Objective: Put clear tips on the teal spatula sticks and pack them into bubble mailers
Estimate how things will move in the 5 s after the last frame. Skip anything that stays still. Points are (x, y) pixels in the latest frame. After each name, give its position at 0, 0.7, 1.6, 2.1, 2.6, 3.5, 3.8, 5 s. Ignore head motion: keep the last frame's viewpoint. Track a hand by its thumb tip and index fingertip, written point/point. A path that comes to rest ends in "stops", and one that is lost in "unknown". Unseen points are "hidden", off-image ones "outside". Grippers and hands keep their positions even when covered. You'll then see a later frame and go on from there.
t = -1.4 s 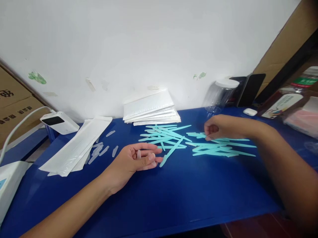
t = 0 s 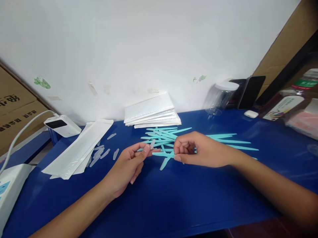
teal spatula stick: (173, 155) (174, 145) (173, 143) (169, 145) (172, 147) hidden hidden hidden
teal spatula stick: hidden hidden hidden hidden hidden (206, 138) (206, 137) (173, 139)
clear plastic tip: (151, 146) (150, 145) (146, 138) (144, 146) (150, 152) hidden hidden hidden
left hand: (151, 145)/(153, 152) (156, 149)/(153, 157) (148, 144)/(147, 150) (154, 149)/(152, 154) (148, 149)/(143, 167) (154, 149)/(156, 147) (149, 143)/(153, 150) (147, 146)/(140, 140)
right hand: (176, 162)/(179, 159) (172, 150)/(176, 149) (173, 148)/(174, 145) (172, 149)/(169, 146) (172, 152)/(170, 148) (187, 125)/(185, 125) (199, 136)/(204, 134) (174, 139)/(186, 150)

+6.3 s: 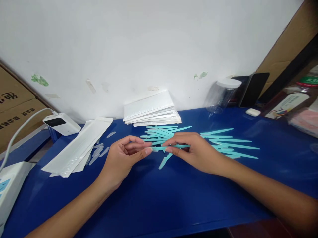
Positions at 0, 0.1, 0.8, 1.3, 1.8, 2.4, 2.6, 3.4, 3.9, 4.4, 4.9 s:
teal spatula stick: (217, 132) (217, 132) (217, 132) (217, 132) (217, 132) (212, 127) (191, 130) (172, 147) (171, 145) (170, 140) (171, 139)
clear plastic tip: hidden hidden hidden (104, 153) (118, 151) (140, 145) (143, 145) (146, 152) (145, 148) (147, 144) (146, 144)
left hand: (153, 148)/(144, 144) (138, 141)/(133, 135) (117, 147)/(110, 150) (110, 154)/(105, 153) (121, 152)/(116, 153) (142, 148)/(142, 147) (144, 147)/(144, 146) (149, 153)/(148, 151) (147, 149)/(146, 150) (145, 147)/(144, 151) (145, 146)/(143, 152)
right hand: (167, 148)/(162, 149) (171, 141)/(162, 136) (187, 121)/(184, 123) (188, 120)/(185, 122) (199, 113)/(198, 115) (207, 125)/(211, 126) (189, 125)/(192, 126) (173, 145)/(173, 147) (173, 144)/(175, 144) (174, 138)/(176, 139) (174, 136)/(177, 137)

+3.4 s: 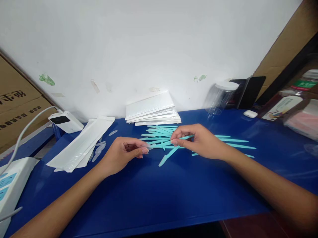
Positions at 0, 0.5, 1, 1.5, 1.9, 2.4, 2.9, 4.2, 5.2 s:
teal spatula stick: (171, 141) (171, 139) (170, 136) (171, 134) (169, 141) hidden hidden hidden hidden
teal spatula stick: (211, 137) (211, 137) (211, 137) (211, 137) (211, 137) (211, 137) (210, 137) (169, 148) hidden
clear plastic tip: (147, 149) (146, 145) (147, 142) (147, 142) (151, 145) hidden hidden hidden hidden
left hand: (149, 150)/(149, 149) (148, 146)/(147, 148) (146, 144)/(145, 149) (146, 144)/(144, 149) (150, 148)/(149, 155) (141, 138)/(146, 134) (144, 141)/(143, 143) (155, 151)/(151, 158) (121, 132)/(111, 131)
right hand: (172, 142)/(172, 145) (172, 141)/(174, 142) (174, 136)/(176, 137) (174, 134)/(176, 136) (169, 144)/(170, 146) (192, 127)/(191, 125) (205, 138)/(208, 138) (167, 149)/(164, 151) (213, 147)/(203, 128)

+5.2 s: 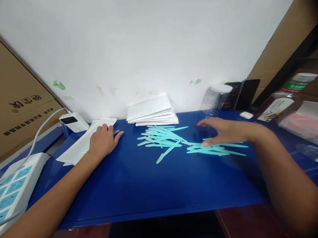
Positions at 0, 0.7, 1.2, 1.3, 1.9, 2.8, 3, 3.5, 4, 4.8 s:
bunch of clear plastic tips: hidden (100, 146) (102, 146) (104, 147) hidden hidden hidden hidden (98, 135) hidden
small stack of long white bubble mailers: (83, 142) (83, 142) (80, 142) (79, 143) (81, 141) (91, 136) (79, 138) stops
left hand: (122, 131)/(113, 130) (111, 147)/(104, 140) (110, 149)/(103, 131) (112, 147)/(106, 130) (127, 132)/(121, 137) (101, 129)/(95, 139) (113, 136)/(100, 145) (118, 135)/(112, 142) (106, 125)/(101, 133) (112, 137)/(103, 146)
right hand: (205, 145)/(198, 128) (197, 131)/(196, 125) (196, 132)/(196, 128) (195, 132)/(195, 129) (194, 132)/(194, 130) (196, 127)/(196, 127) (195, 128)/(195, 128) (194, 129)/(195, 129) (195, 129)/(195, 128) (203, 136)/(206, 135)

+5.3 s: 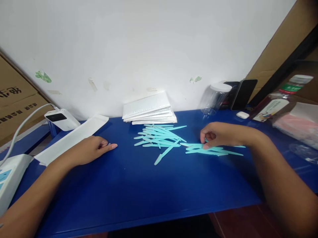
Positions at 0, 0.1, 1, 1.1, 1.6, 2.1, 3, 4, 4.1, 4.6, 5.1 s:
teal spatula stick: (201, 145) (201, 146) (180, 137) (176, 146) (167, 142) (167, 141) hidden hidden hidden hidden hidden
teal spatula stick: hidden hidden hidden hidden hidden hidden (197, 143) (162, 155) (161, 155) (163, 153) (164, 154)
clear plastic tip: hidden hidden (131, 128) (138, 131) (148, 139) (150, 140) hidden hidden hidden hidden hidden
left hand: (116, 150)/(97, 154) (117, 148)/(102, 155) (133, 125)/(133, 132) (139, 125)/(140, 132) (146, 133)/(145, 139) (148, 138)/(146, 146) (146, 147)/(150, 145) (145, 134)/(150, 137) (146, 134)/(150, 137) (147, 135)/(152, 138) (150, 136)/(156, 139)
right hand: (202, 149)/(205, 147) (201, 150)/(205, 148) (180, 142)/(185, 143) (170, 149)/(175, 149) (168, 146)/(174, 150) (169, 142)/(172, 145) (187, 121)/(187, 123) (161, 156)/(164, 159) (160, 157)/(163, 160) (163, 154)/(167, 158) (163, 155)/(167, 159)

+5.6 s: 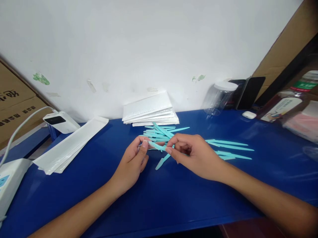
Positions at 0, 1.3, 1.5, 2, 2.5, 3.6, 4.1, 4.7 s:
teal spatula stick: (228, 143) (228, 143) (228, 143) (226, 142) (201, 134) (179, 142) (174, 150) hidden
clear plastic tip: hidden (151, 162) (161, 154) (156, 150) (150, 147) (154, 149) (158, 153) hidden
bunch of clear plastic tips: hidden (146, 171) hidden hidden hidden hidden hidden (135, 171)
left hand: (150, 140)/(151, 147) (154, 142)/(160, 164) (160, 152)/(160, 167) (154, 151)/(154, 161) (151, 146)/(151, 157) (153, 148)/(153, 158) (157, 151)/(154, 163) (136, 133)/(144, 148)
right hand: (166, 150)/(169, 154) (158, 161)/(156, 163) (164, 153)/(162, 157) (224, 146)/(223, 141) (193, 134)/(197, 136) (177, 146)/(174, 143) (170, 155)/(165, 152) (145, 191)/(140, 177)

